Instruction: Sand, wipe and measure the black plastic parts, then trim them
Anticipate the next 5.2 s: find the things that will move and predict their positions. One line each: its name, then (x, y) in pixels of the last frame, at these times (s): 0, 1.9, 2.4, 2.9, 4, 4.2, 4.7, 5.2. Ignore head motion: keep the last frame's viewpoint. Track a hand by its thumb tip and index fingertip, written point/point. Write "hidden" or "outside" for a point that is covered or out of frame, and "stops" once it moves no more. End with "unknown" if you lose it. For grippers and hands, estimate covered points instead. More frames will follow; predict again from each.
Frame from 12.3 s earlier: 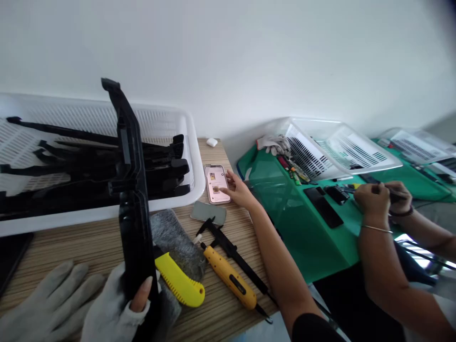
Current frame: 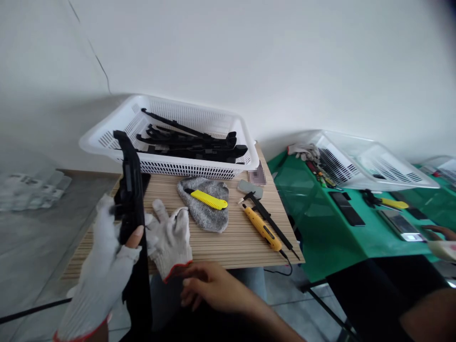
long black plastic part: hidden (193, 235) (228, 246) (184, 226) (208, 227) stops
grey and white sanding block: (250, 189) (250, 189) (250, 189) (250, 189) (255, 178) (224, 177) (224, 173) (234, 169)

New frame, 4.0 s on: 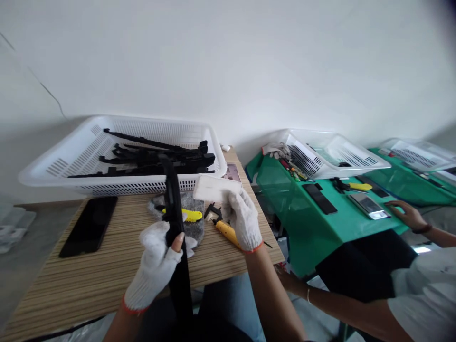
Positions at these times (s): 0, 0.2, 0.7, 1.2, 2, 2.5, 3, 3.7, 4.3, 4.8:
grey and white sanding block: (216, 189) (185, 193) (190, 187) (200, 182) (200, 191) (184, 202) (212, 189) (173, 210) stops
pink smartphone: (232, 175) (232, 175) (232, 175) (232, 175) (232, 175) (232, 175) (232, 175) (230, 174) (231, 174) (241, 171)
left hand: (190, 233)/(179, 223) (189, 234)/(169, 215) (191, 233)/(182, 220) (189, 235)/(185, 225) (190, 234)/(187, 232) (189, 233)/(185, 229) (188, 231)/(182, 229) stops
right hand: (224, 193)/(222, 198) (202, 185)/(207, 192) (193, 180)/(198, 188) (197, 175)/(200, 187) (216, 191)/(209, 191) (191, 195)/(196, 195) (218, 189)/(216, 189) (221, 178)/(237, 174) (222, 178)/(235, 175) (240, 169)/(243, 165)

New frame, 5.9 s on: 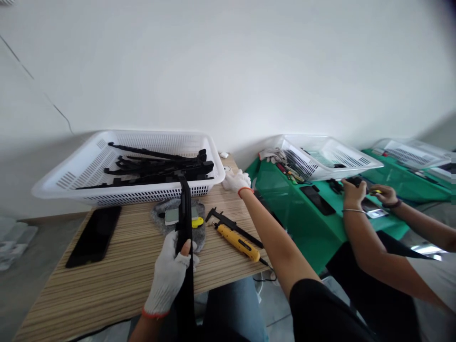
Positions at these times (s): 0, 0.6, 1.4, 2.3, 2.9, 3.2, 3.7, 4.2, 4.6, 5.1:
long black plastic part: (185, 249) (181, 259) (184, 263) (182, 258) (174, 259) (177, 257) (176, 259) (177, 262) (179, 261) (185, 256)
grey and white sanding block: (176, 217) (188, 210) (220, 218) (201, 227) (228, 238) (235, 223) (188, 235) (165, 258) (206, 231) (205, 235)
left hand: (193, 239)/(185, 237) (188, 244)/(181, 237) (191, 257)/(185, 252) (186, 256)/(183, 247) (180, 257)/(178, 250) (180, 257)/(178, 250) (179, 258)/(177, 252) (176, 264)/(176, 262) (181, 257)/(179, 245) (186, 254)/(182, 247)
right hand: (225, 174)/(237, 172) (190, 215)/(189, 207) (224, 232)/(222, 226) (204, 235)/(202, 226) (234, 244)/(230, 237) (240, 227)/(238, 222) (200, 223)/(201, 232) (179, 256)/(178, 246) (214, 239)/(215, 227) unknown

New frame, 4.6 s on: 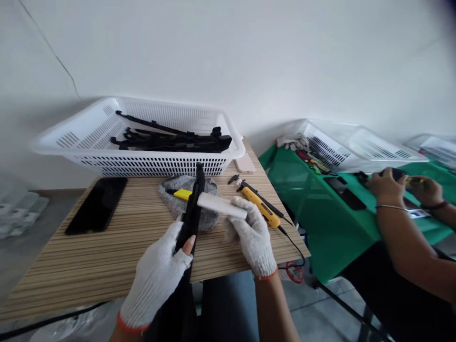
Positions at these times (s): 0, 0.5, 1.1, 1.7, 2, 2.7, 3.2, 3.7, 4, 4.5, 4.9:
long black plastic part: (186, 239) (193, 235) (192, 236) (191, 235) (183, 237) (179, 241) (181, 247) (188, 251) (189, 255) stops
grey and white sanding block: (222, 206) (218, 211) (215, 217) (222, 213) (220, 219) (199, 259) (201, 238) (200, 238) (192, 246) (190, 250) (205, 235)
left hand: (188, 234)/(185, 223) (195, 232)/(189, 226) (194, 231)/(189, 224) (196, 236)/(186, 217) (193, 233)/(169, 207) (173, 226)/(174, 215) (173, 225)/(171, 217) (172, 226)/(170, 219) (174, 227)/(172, 221) (177, 231)/(175, 224) (179, 233)/(177, 225)

